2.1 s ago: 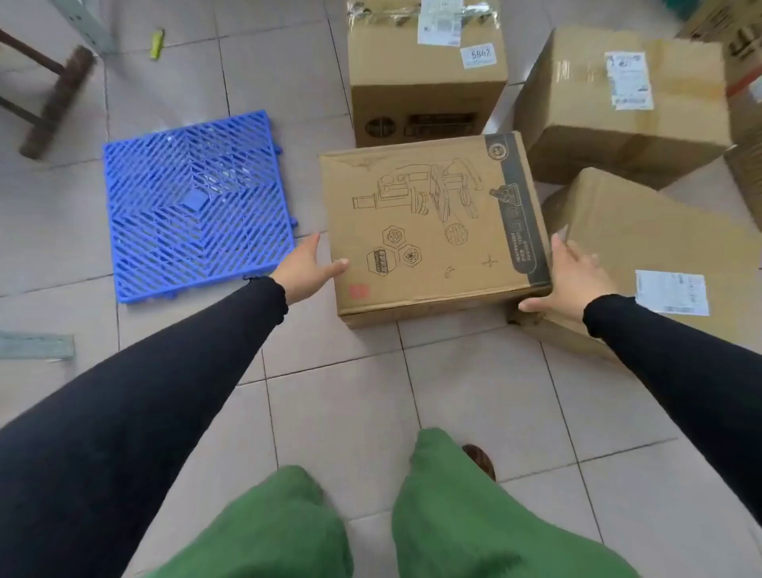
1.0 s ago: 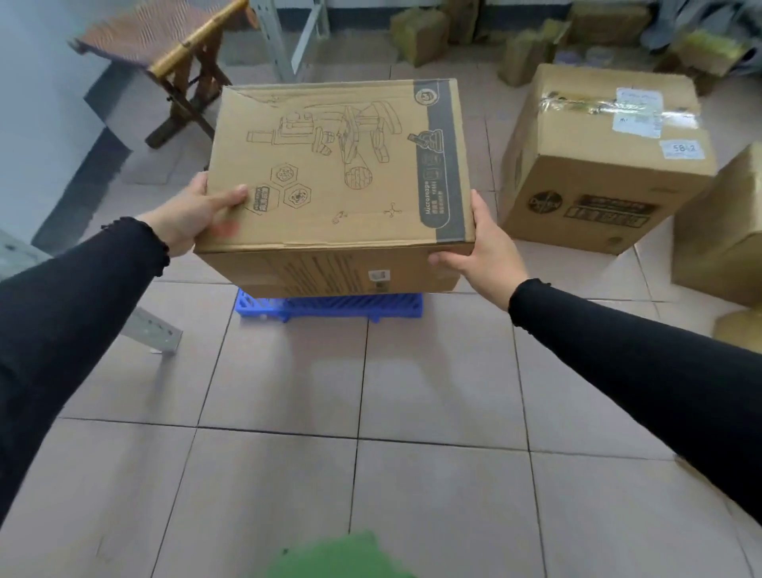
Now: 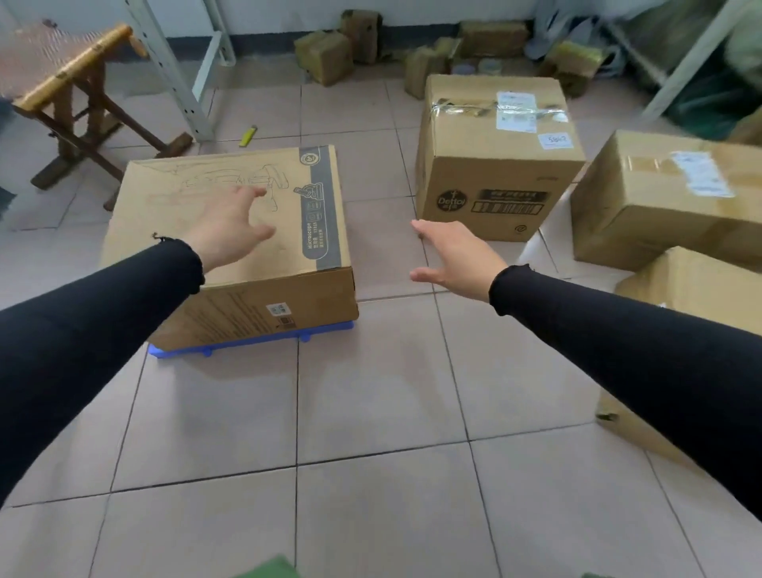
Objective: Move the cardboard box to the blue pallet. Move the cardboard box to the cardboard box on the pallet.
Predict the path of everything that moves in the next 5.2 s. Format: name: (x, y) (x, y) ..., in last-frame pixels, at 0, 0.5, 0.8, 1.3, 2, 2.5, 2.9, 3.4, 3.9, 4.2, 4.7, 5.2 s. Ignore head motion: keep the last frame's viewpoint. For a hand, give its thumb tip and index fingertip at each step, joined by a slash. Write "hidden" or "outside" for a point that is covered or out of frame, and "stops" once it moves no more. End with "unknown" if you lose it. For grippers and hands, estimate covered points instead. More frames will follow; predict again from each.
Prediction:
creased cardboard box with white label: (691, 316) (691, 316) (691, 316) outside outside (322, 44) (213, 133) (212, 173) (202, 249) stops
left hand: (274, 228)/(261, 191) (611, 281)/(603, 241) (711, 338)/(691, 288) (715, 360)/(678, 297) (675, 177)/(650, 78) (190, 49)/outside (71, 118)/(21, 80) (92, 157)/(37, 122) (357, 113)/(345, 56) (578, 155)/(574, 107) (658, 200)/(627, 172) (655, 199)/(602, 183)
right hand: (409, 273)/(416, 219) (740, 368)/outside outside outside outside (468, 180)/(499, 95) (314, 206)/(332, 133) (301, 229)/(318, 165) (541, 204)/(563, 147) (705, 258)/(743, 214) outside (760, 276)/outside

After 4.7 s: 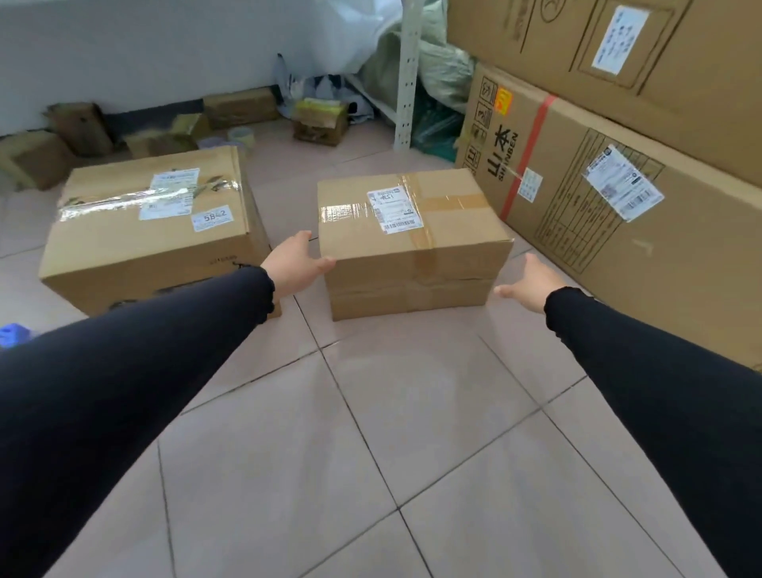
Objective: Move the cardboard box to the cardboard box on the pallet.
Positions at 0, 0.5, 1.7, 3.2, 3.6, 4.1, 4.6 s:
cardboard box with crossed brown tape: (411, 238) (410, 247) outside outside stops
Dettol cardboard box: (157, 232) (157, 232) (157, 232) (157, 232) (157, 232) (163, 245) (165, 284)
right hand: (494, 288)/(529, 254) (484, 292)/(516, 259) outside outside (197, 242)/(244, 199) (234, 283)/(254, 252) (215, 303)/(247, 276)

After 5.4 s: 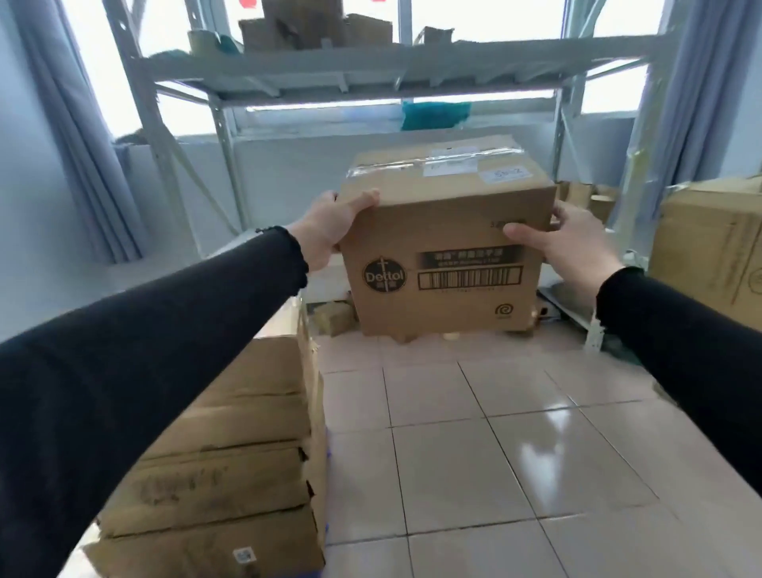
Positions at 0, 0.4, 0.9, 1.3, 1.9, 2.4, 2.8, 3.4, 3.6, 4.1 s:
cardboard box with crossed brown tape: (244, 387) (244, 387) (244, 387) (244, 387) (244, 387) (244, 387) (216, 383) (200, 392) (195, 388) (195, 388)
Dettol cardboard box: (443, 236) (210, 194) (109, 243) (100, 257) (104, 262) (97, 275) (101, 334) stops
left hand: (381, 190)/(361, 202) (135, 88)/(127, 117) (38, 138)/(38, 168) (41, 261)/(62, 274) (92, 355)/(81, 335) (90, 358)/(71, 330) (111, 458)/(85, 424) (117, 466)/(106, 443) (117, 480)/(52, 443) (134, 524)/(125, 504)
right hand: (501, 225)/(519, 208) (291, 157)/(332, 154) (207, 192)/(259, 182) (233, 282)/(278, 263) (257, 332)/(280, 303) (253, 334)/(283, 305) (272, 433)/(316, 389) (283, 446)/(298, 415) (274, 464)/(317, 413) (283, 501)/(298, 469)

